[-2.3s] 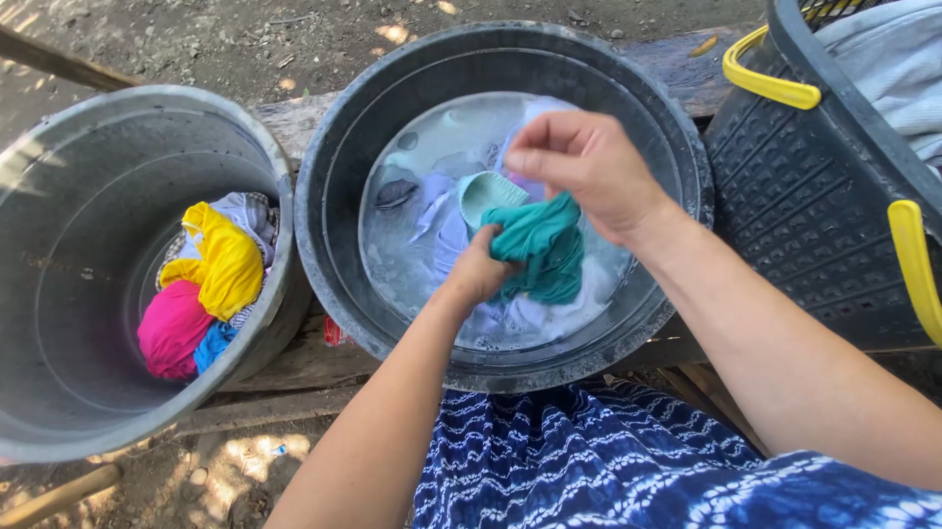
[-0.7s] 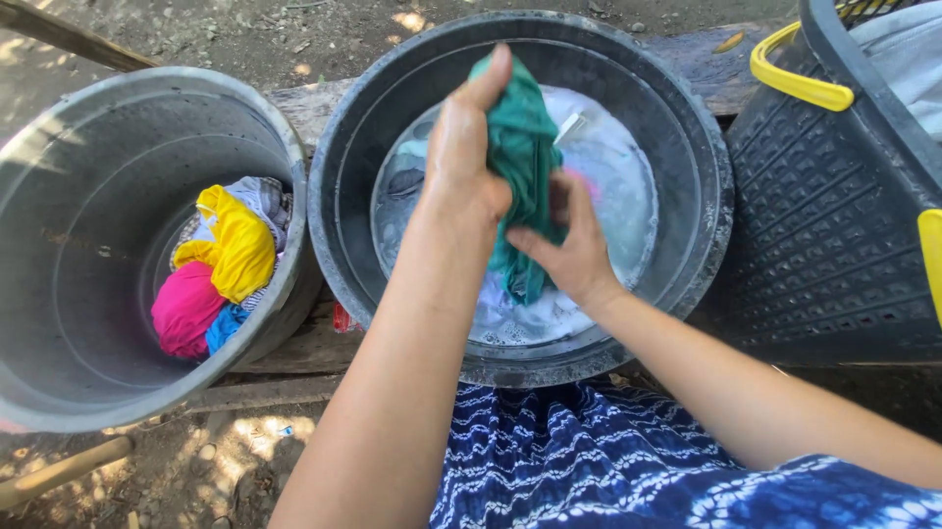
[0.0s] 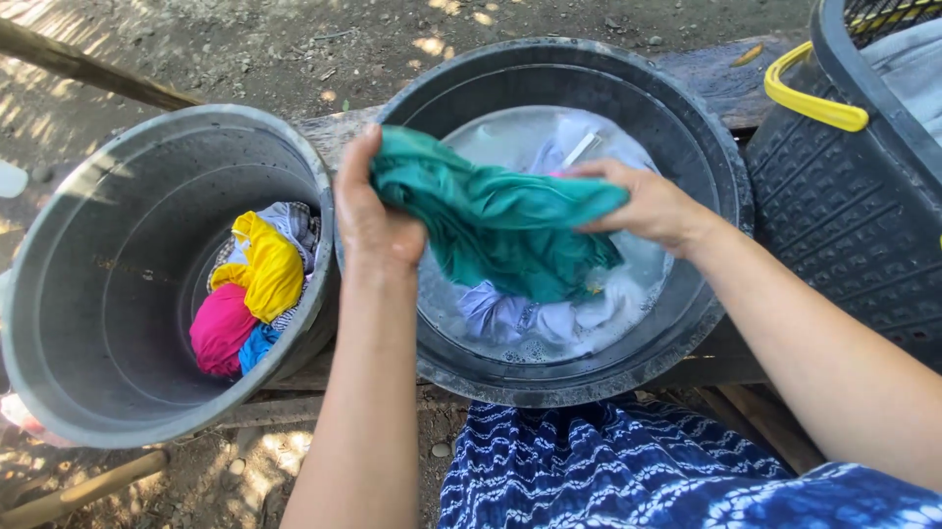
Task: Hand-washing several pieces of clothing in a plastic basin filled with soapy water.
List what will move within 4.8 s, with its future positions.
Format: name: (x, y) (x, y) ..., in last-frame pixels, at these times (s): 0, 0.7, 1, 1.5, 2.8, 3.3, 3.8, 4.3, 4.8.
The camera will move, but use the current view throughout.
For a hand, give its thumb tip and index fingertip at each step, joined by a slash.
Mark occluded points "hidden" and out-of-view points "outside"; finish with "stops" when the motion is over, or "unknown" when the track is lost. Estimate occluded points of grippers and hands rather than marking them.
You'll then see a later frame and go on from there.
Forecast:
teal green shirt: (500, 217) (510, 256) (539, 272) (476, 195) (519, 263) (514, 200) (531, 254) (508, 212) (515, 200)
left hand: (370, 126)/(399, 133) (509, 188)/(522, 193) (543, 235)/(505, 198) (417, 79)/(429, 91) (471, 187)/(387, 157) (469, 81)/(491, 108) (498, 178)/(516, 181) (497, 138)/(504, 117) (470, 162)/(494, 162)
right hand: (578, 237)/(562, 204) (489, 208)/(508, 217) (523, 181)/(560, 178) (536, 244)/(526, 219) (566, 238)/(571, 217) (555, 223)/(547, 188) (507, 162)/(526, 171) (524, 134)/(501, 126) (420, 245)/(424, 213)

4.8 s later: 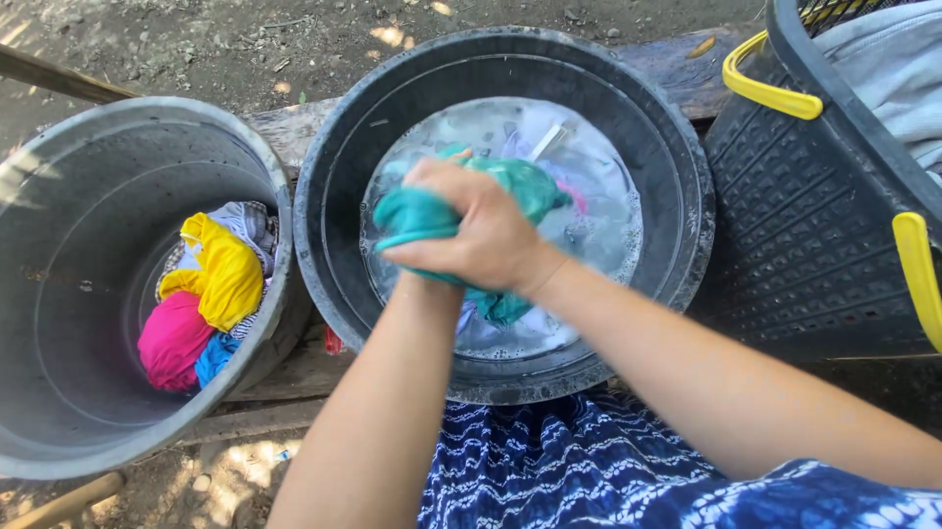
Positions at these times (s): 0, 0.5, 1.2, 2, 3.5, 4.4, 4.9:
teal green shirt: (493, 206) (491, 265) (481, 220) (513, 257) (539, 247) (511, 268) (540, 287)
left hand: (445, 164)/(469, 164) (480, 182)/(490, 186) (523, 104)/(520, 100) (488, 166)/(503, 163) (519, 180)/(532, 191) (461, 144)/(464, 156) (514, 207)/(535, 206)
right hand: (394, 258)/(397, 225) (446, 196)/(460, 195) (504, 124)/(479, 106) (497, 160)/(514, 177) (545, 205)/(553, 196) (574, 231)/(563, 219) (519, 199)/(531, 206)

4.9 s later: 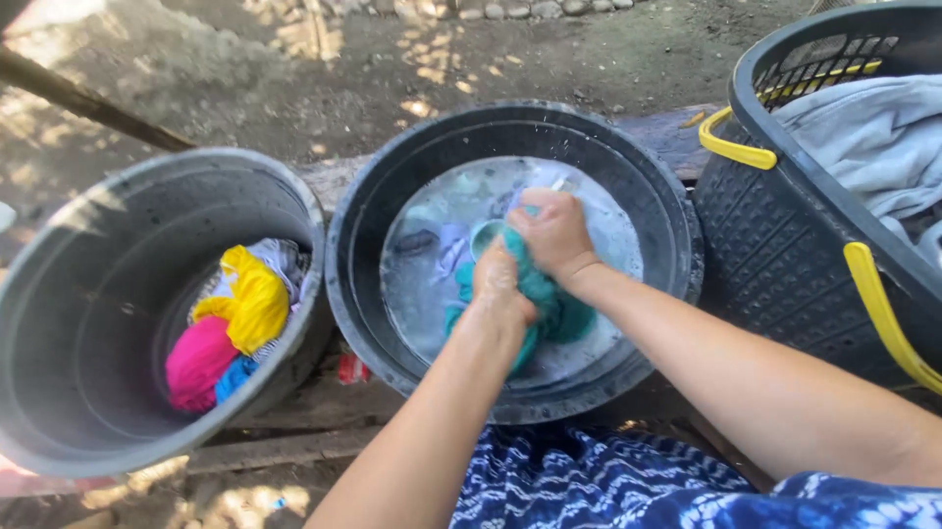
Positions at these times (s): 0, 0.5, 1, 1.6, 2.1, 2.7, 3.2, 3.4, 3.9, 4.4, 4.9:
teal green shirt: (536, 294) (531, 294) (478, 283) (520, 309) (509, 327) (468, 282) (534, 315) (511, 327) (478, 275) (523, 291) (476, 268)
left hand: (514, 226)/(532, 226) (549, 286)/(507, 259) (402, 208)/(434, 216) (498, 242)/(515, 241) (519, 285)/(492, 271) (442, 218)/(464, 224) (512, 297)/(465, 261) (516, 284)/(499, 257) (410, 208)/(441, 206) (517, 241)/(527, 249) (509, 189)/(503, 177)
right hand: (516, 214)/(526, 221) (524, 204)/(535, 213) (529, 265)/(507, 217) (479, 253)/(504, 264) (491, 239)/(489, 241) (473, 236)/(459, 228) (547, 265)/(569, 270) (493, 266)/(514, 260) (535, 190)/(524, 201) (550, 235)/(558, 248) (504, 264)/(490, 251)

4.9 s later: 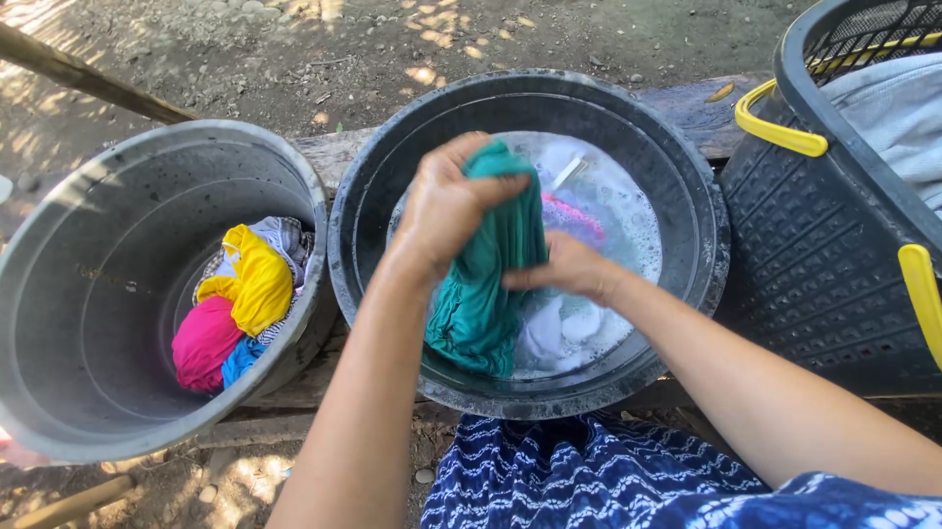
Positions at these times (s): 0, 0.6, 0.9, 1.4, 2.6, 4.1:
teal green shirt: (486, 264) (479, 306) (478, 306) (497, 295) stops
left hand: (524, 182)/(517, 167) (490, 239)/(505, 241) (485, 244)/(508, 237) (506, 307)/(483, 269) (482, 292)/(460, 258) (491, 328)/(485, 286)
right hand: (516, 259)/(501, 242) (473, 229)/(482, 229) (481, 245)/(497, 253) (518, 290)/(524, 259) (480, 238)/(503, 252) (515, 321)/(516, 303)

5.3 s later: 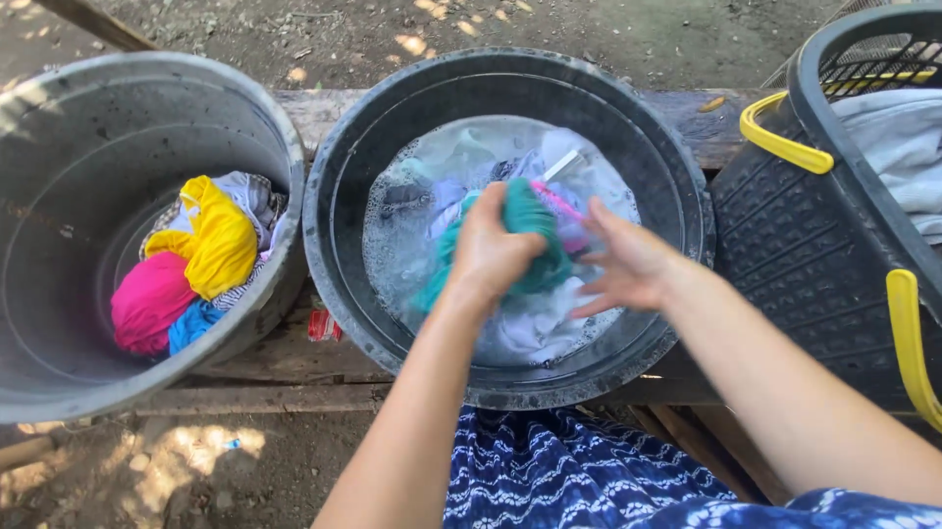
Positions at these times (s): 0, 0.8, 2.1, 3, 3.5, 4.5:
teal green shirt: (515, 242) (503, 236) (526, 224) (496, 260) (470, 324) (208, 215)
left hand: (541, 239)/(521, 190) (421, 206)/(482, 196) (473, 197)/(509, 201) (515, 228)/(529, 223) (522, 270)/(527, 279) (158, 230)/(204, 227)
right hand: (592, 206)/(587, 224) (560, 181)/(501, 191) (576, 160)/(548, 162) (483, 261)/(483, 237) (457, 353)/(469, 322) (437, 272)/(426, 239)

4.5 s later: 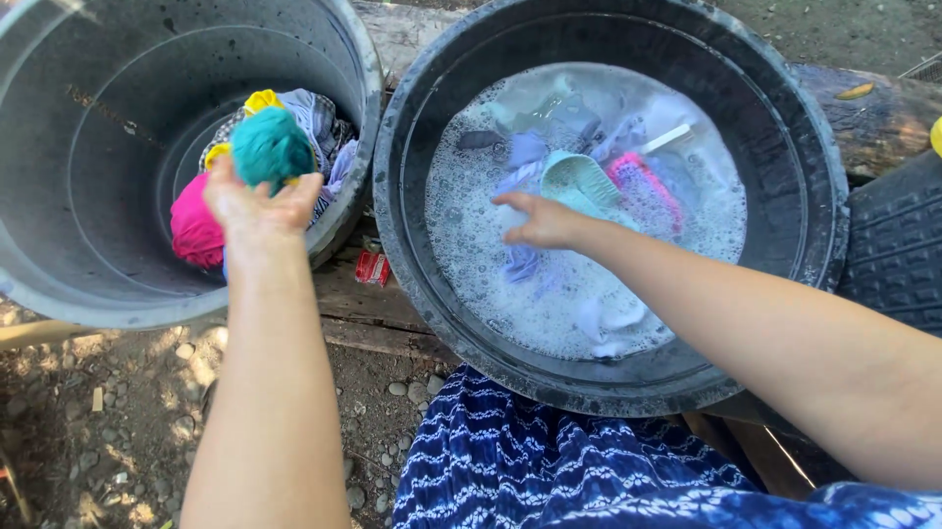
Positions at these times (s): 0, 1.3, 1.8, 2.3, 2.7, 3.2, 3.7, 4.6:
teal green shirt: (271, 148) (319, 117) stops
dark gray garment: (480, 141) (524, 263) (655, 202) (667, 258) (595, 285) (590, 305) stops
left hand: (220, 161)/(266, 161) (491, 246)/(488, 238) (563, 256)/(541, 218) (555, 244)/(552, 235) (520, 290)/(516, 276) (520, 294)/(520, 276) (525, 305)/(524, 287) (536, 303)/(533, 286)
right hand: (506, 241)/(497, 201) (534, 278)/(543, 259) (770, 156)/(776, 163) (801, 206)/(803, 220) (669, 306)/(685, 302) (663, 314)/(678, 315) (664, 317)/(680, 317) (670, 313)/(687, 313)

